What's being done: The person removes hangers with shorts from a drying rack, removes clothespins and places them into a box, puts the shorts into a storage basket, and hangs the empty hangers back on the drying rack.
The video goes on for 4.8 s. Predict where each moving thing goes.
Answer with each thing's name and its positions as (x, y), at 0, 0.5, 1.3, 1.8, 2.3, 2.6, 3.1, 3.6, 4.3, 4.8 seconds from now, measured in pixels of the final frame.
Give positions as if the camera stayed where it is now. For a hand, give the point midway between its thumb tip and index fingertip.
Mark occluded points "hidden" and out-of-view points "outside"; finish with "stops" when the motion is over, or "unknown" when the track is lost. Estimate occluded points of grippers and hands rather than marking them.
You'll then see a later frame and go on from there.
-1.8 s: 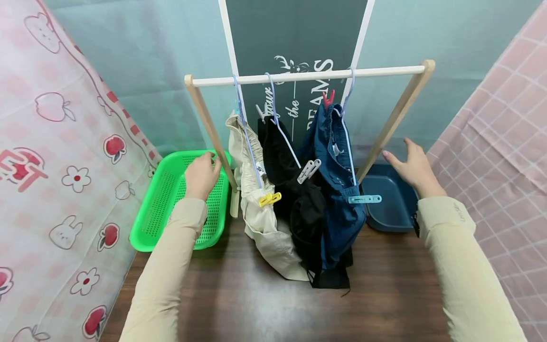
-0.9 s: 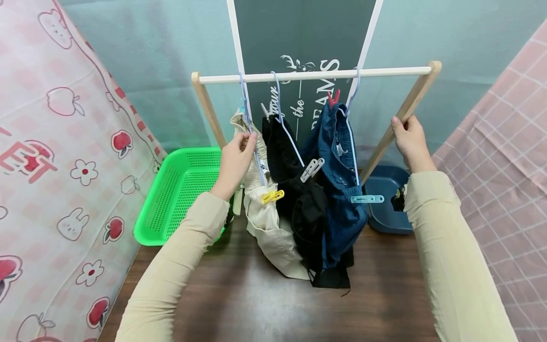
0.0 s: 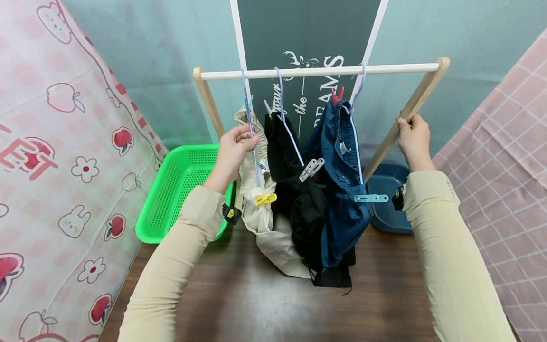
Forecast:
beige shorts: (260, 207) (256, 198) (247, 196) (242, 201) (241, 206) (244, 207) (237, 206) (232, 201) (209, 185) (174, 167)
light blue wire hanger: (252, 133) (250, 131) (227, 150) (213, 165) (213, 168) (208, 172) (191, 176) (172, 179) (126, 183) (85, 183)
light blue clothespin: (248, 102) (256, 92) (240, 102) (240, 119) (241, 126) (238, 130) (230, 133) (216, 134) (132, 125) (67, 118)
yellow clothespin: (266, 199) (253, 205) (229, 231) (203, 243) (205, 248) (205, 252) (188, 251) (177, 246) (160, 241) (149, 236)
left hand: (260, 131) (257, 130) (235, 158) (224, 168) (224, 168) (218, 169) (201, 170) (174, 173) (120, 178) (80, 181)

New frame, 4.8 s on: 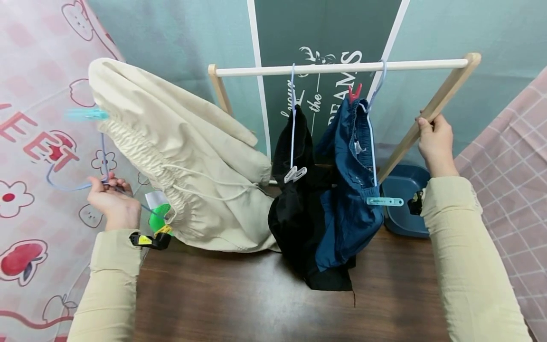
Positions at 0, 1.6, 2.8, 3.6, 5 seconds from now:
beige shorts: (188, 163) (119, 131) (194, 163) (206, 173) (199, 177)
light blue wire hanger: (104, 177) (22, 134) (141, 156) (171, 160) (154, 158)
light blue clothespin: (88, 114) hidden (169, 103) (197, 121) (198, 121)
yellow clothespin: (163, 230) (121, 203) (159, 224) hidden hidden
left hand: (99, 175) (14, 140) (140, 147) (175, 157) (156, 155)
right hand: (430, 109) (430, 109) (430, 109) (430, 109) (328, 130)

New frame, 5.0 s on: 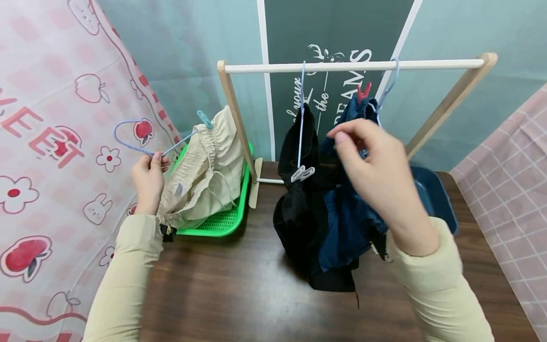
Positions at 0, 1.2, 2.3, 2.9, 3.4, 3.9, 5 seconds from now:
beige shorts: (205, 176) (204, 185) (199, 191) (200, 192) (207, 193) (205, 195) (207, 189)
light blue wire hanger: (160, 156) (154, 170) (166, 175) (173, 179) (177, 183) (177, 180) (176, 171)
light blue clothespin: (204, 119) (200, 135) (213, 140) (218, 144) (223, 144) (226, 145) (229, 132)
left hand: (162, 153) (156, 167) (171, 171) (177, 178) (175, 207) (165, 218) (167, 210)
right hand: (343, 130) (232, 154) (221, 138) (218, 141) (222, 144) (229, 145) (235, 131)

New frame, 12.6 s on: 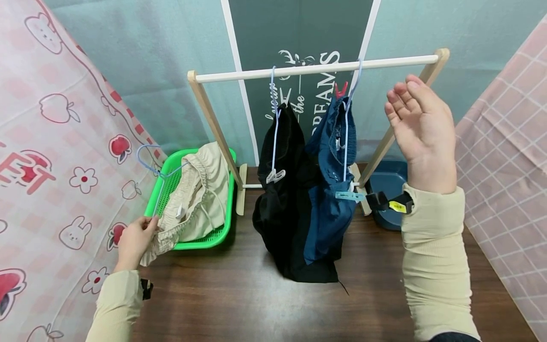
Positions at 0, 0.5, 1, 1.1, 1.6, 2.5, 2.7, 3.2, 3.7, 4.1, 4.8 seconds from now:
light blue wire hanger: (163, 178) (162, 176) (165, 171) (164, 172) (162, 176) (166, 180) (168, 181) (175, 186) (177, 188) (185, 194) (185, 192)
yellow clothespin: hidden hidden hidden hidden hidden hidden hidden hidden (142, 238) (150, 254) (145, 255)
left hand: (157, 221) (155, 222) (154, 216) (154, 217) (151, 224) (154, 226) (155, 227) (156, 231) (157, 232) (159, 235) (153, 263)
right hand: (417, 76) (316, 101) (238, 146) (231, 150) (221, 158) (219, 176) (221, 170) (204, 171) (206, 172) (202, 176) (201, 174)

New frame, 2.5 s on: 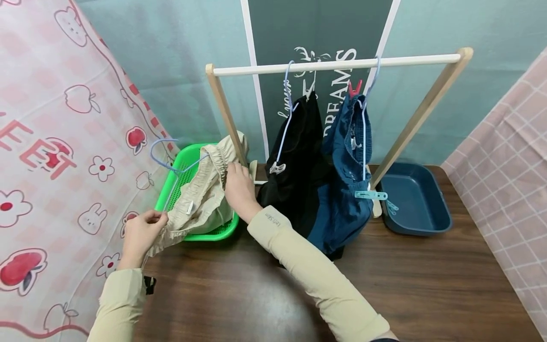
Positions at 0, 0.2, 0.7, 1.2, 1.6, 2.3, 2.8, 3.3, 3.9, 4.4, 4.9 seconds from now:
beige shorts: (203, 195) (204, 194) (204, 198) (204, 199) (204, 201) (202, 200) (201, 201) (192, 199) (191, 199) (194, 201) (202, 203)
light blue wire hanger: (179, 173) (181, 174) (188, 179) (189, 181) (197, 187) (197, 186) (197, 177) (179, 158) (170, 157) (195, 153) (211, 151)
yellow clothespin: hidden hidden hidden (155, 229) (162, 244) (157, 245) (146, 233) (126, 214) (129, 196) (155, 182) (177, 185)
left hand: (166, 217) (167, 218) (168, 222) (169, 224) (171, 226) (164, 253) (152, 240) (129, 224) (126, 211) (152, 196) (173, 197)
right hand: (231, 171) (233, 166) (217, 166) (218, 167) (214, 171) (214, 169) (215, 166) (218, 166) (219, 168) (199, 171) (177, 180)

